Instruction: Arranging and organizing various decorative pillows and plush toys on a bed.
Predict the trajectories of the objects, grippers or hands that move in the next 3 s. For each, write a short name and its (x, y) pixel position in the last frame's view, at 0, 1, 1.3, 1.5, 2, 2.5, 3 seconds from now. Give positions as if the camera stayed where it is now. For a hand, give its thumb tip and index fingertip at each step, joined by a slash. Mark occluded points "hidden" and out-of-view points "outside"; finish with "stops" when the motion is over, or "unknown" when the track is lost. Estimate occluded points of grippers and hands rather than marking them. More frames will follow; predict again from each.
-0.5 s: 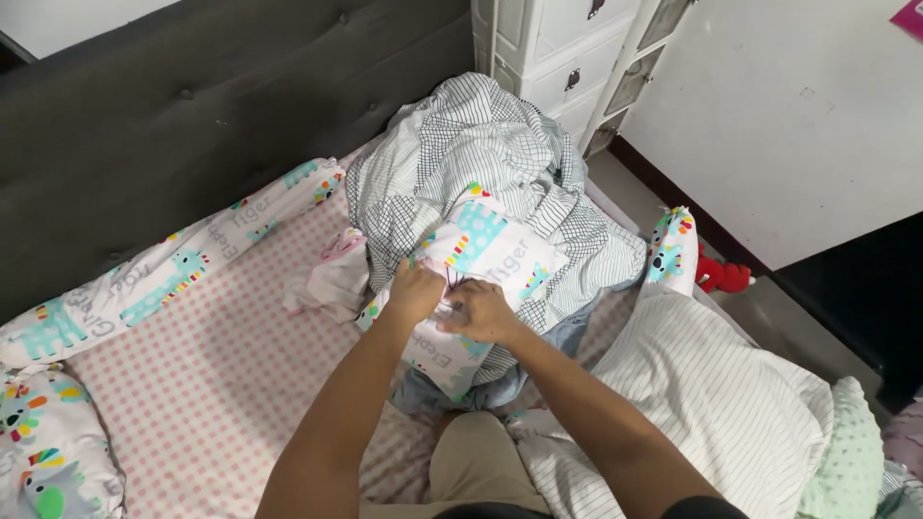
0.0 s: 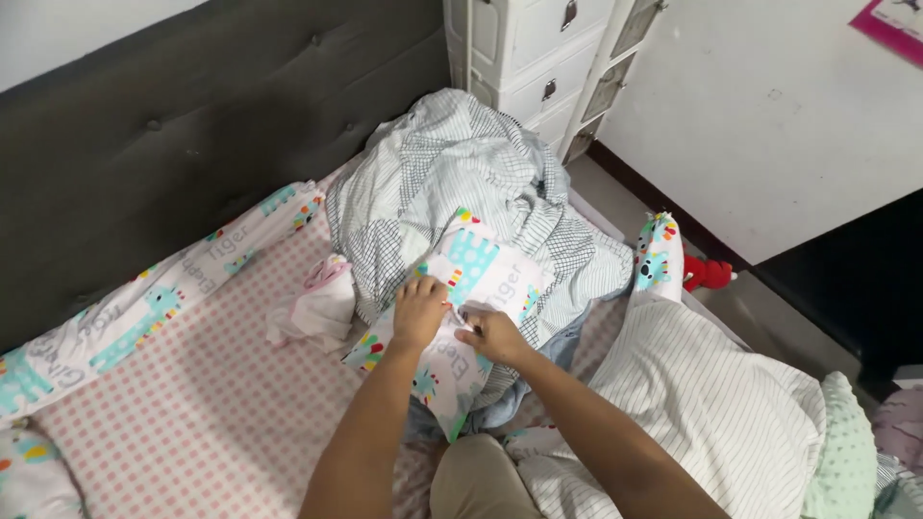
white pillow with colorful animal print: (454, 317) (463, 310) (456, 302) (481, 314) (504, 275) (508, 265) (498, 297)
left hand: (448, 305)/(447, 293) (468, 309)/(463, 287) (516, 359)/(492, 310) (500, 415)/(489, 349) (466, 291)/(464, 270) (416, 298)/(428, 295) (450, 293)/(467, 272)
right hand: (458, 334)/(471, 330) (499, 314)/(512, 312) (506, 297)/(514, 308) (518, 274)/(527, 286) (517, 276)/(528, 225) (648, 226)/(651, 195) (599, 261)/(608, 253)

